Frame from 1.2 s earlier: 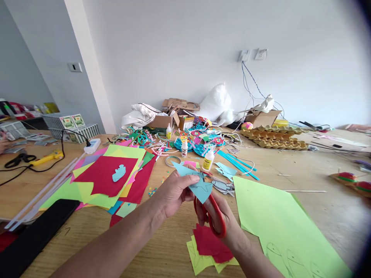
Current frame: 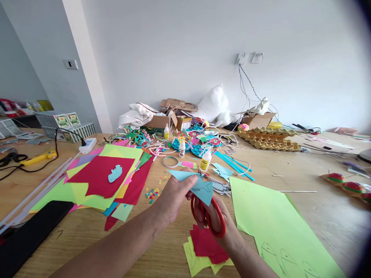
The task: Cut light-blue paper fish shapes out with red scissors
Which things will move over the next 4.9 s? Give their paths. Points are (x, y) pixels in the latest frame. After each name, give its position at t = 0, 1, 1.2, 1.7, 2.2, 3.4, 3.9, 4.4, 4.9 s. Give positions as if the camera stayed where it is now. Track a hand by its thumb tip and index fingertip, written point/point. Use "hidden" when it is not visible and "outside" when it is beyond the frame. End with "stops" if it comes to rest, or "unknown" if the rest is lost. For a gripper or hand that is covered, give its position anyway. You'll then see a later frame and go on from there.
red-handled scissors: (208, 210) (208, 210) (208, 210) (209, 210) (211, 208) (209, 204) stops
light-blue paper with fish outline: (198, 186) (201, 187) (201, 186) (198, 186) (193, 184) (187, 184) (184, 182) stops
left hand: (200, 176)/(193, 186) (204, 176)/(198, 186) (203, 176)/(198, 187) (200, 175)/(196, 183) (199, 173)/(196, 178) (198, 176)/(194, 177) (197, 175)/(186, 183) stops
right hand: (200, 192)/(194, 205) (200, 191)/(200, 210) (200, 191)/(195, 203) (200, 190)/(199, 209) (200, 192)/(200, 210) stops

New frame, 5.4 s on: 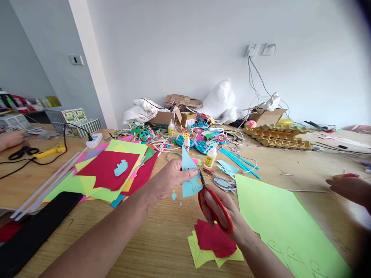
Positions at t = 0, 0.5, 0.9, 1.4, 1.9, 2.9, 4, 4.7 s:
left hand: (203, 171)/(194, 179) (200, 173)/(196, 178) (203, 173)/(198, 174) (203, 176)/(198, 176) (199, 177)/(196, 178) (200, 180)/(193, 180) (197, 177)/(194, 178) (201, 178)/(200, 179)

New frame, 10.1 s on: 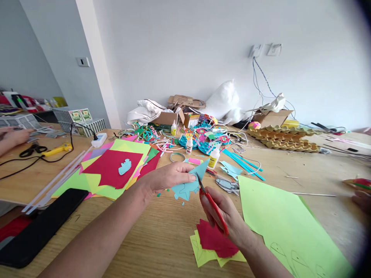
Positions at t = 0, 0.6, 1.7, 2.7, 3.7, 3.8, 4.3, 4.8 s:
red-handled scissors: (210, 202) (209, 202) (203, 204) (214, 174) (220, 167) (217, 179) (215, 197) (216, 199)
light-blue paper with fish outline: (191, 182) (188, 185) (178, 191) (192, 180) (191, 158) (188, 155) (189, 157) (190, 158)
left hand: (202, 181)/(199, 184) (200, 185)/(197, 187) (192, 190)/(188, 191) (199, 184)/(195, 173) (202, 168)/(195, 173) (199, 164)/(193, 172) (202, 165)/(201, 169) (204, 167)/(202, 173)
right hand: (198, 193)/(207, 209) (196, 193)/(205, 209) (190, 195)/(200, 211) (200, 180)/(207, 177) (206, 164)/(210, 173) (206, 170)/(212, 188) (201, 189)/(212, 205) (202, 192)/(212, 206)

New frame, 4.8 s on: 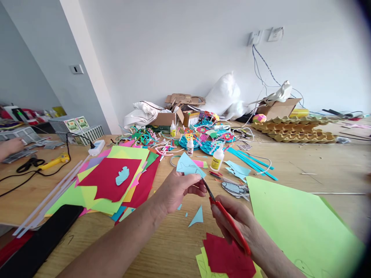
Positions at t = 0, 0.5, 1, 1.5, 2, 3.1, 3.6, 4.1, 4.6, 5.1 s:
light-blue paper with fish outline: (189, 166) (189, 166) (189, 166) (191, 175) (193, 183) (193, 192) (195, 194) (195, 195) (194, 193) (199, 192)
left hand: (205, 177)/(204, 183) (205, 178)/(204, 184) (204, 176)/(203, 182) (193, 172)/(194, 157) (196, 188)/(200, 176) (202, 180)/(196, 185) (205, 183)/(199, 187) (208, 184)/(199, 188) (207, 182)/(199, 187) (208, 180)/(202, 186)
right hand: (206, 204)/(218, 221) (206, 205)/(218, 222) (208, 204)/(222, 223) (208, 205)/(222, 224) (211, 201)/(223, 224) (211, 204)/(223, 225) (212, 204)/(224, 227) (213, 206)/(225, 229) stops

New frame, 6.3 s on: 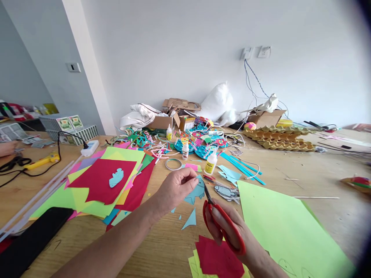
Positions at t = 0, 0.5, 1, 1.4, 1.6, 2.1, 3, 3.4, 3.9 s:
light-blue paper with fish outline: (195, 191) (196, 191) (197, 191) (197, 191) (197, 189) (197, 192) (192, 198) (189, 199) (188, 201)
left hand: (201, 181)/(195, 186) (203, 179)/(198, 186) (200, 181)/(200, 182) (198, 181)/(208, 185) (199, 180)/(205, 183) (204, 183)/(200, 175) (202, 185)/(195, 186) (197, 187)/(193, 189) (198, 191)/(191, 190)
right hand: (208, 205)/(215, 230) (209, 205)/(213, 228) (204, 204)/(213, 227) (206, 204)/(214, 228) (208, 203)/(214, 228) (205, 202)/(211, 227) (202, 205)/(213, 227) (199, 210)/(212, 225) (200, 210)/(213, 230)

